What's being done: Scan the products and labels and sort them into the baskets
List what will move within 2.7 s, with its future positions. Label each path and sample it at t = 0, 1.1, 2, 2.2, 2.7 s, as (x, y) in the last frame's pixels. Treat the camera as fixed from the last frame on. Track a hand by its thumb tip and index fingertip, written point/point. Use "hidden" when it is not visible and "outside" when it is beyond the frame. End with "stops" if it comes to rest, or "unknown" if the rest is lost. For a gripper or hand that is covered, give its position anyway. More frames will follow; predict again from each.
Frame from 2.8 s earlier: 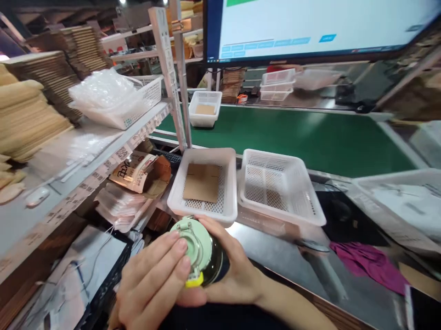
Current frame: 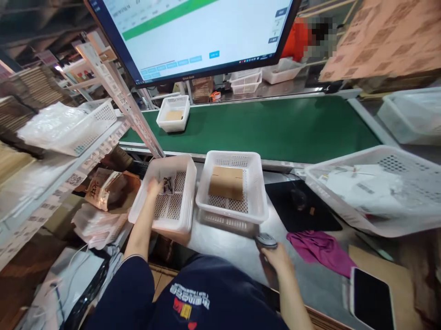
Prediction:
grey barcode scanner: hidden hidden (280, 218) (250, 212) (241, 216)
white barcode label: hidden (190, 170) (238, 190) stops
left hand: (168, 178)/(164, 180) (185, 179)/(187, 181) (179, 184)/(176, 186) unknown

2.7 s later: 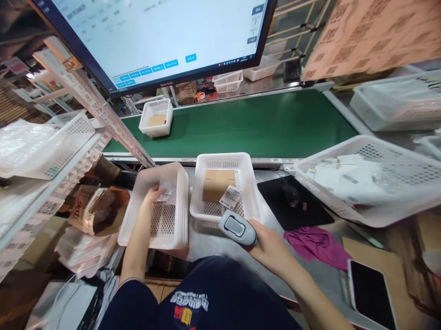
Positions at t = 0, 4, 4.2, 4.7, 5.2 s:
grey barcode scanner: (237, 228) hidden (223, 236) (223, 229) (234, 228)
white barcode label: hidden hidden (151, 206) (210, 200) (218, 202)
thin dark tool in clear sleeve: hidden (165, 190) (165, 190) (165, 190) (165, 199)

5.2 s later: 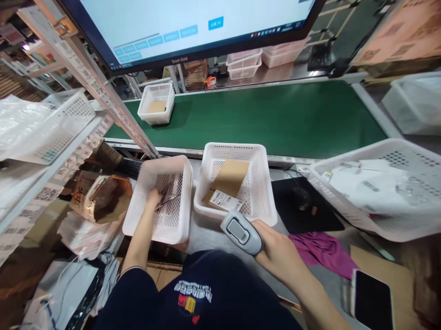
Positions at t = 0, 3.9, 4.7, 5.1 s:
grey barcode scanner: (241, 232) (241, 199) (245, 218) (236, 211)
thin dark tool in clear sleeve: (167, 192) (226, 153) (214, 165) (228, 176)
left hand: (161, 194)/(161, 194) (220, 160)/(217, 165) (214, 164)/(219, 166) (225, 176)/(233, 176)
right hand: (260, 246)/(247, 234) (247, 215)/(247, 206) (255, 234)/(252, 226) (249, 228)/(245, 217)

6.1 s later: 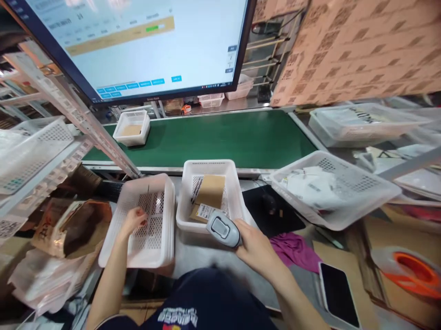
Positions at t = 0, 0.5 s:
grey barcode scanner: (223, 229) (214, 225)
thin dark tool in clear sleeve: (143, 218) (200, 198)
left hand: (151, 215)/(144, 216) (204, 199)/(197, 205)
right hand: (238, 243)/(231, 235) (227, 242)/(221, 233)

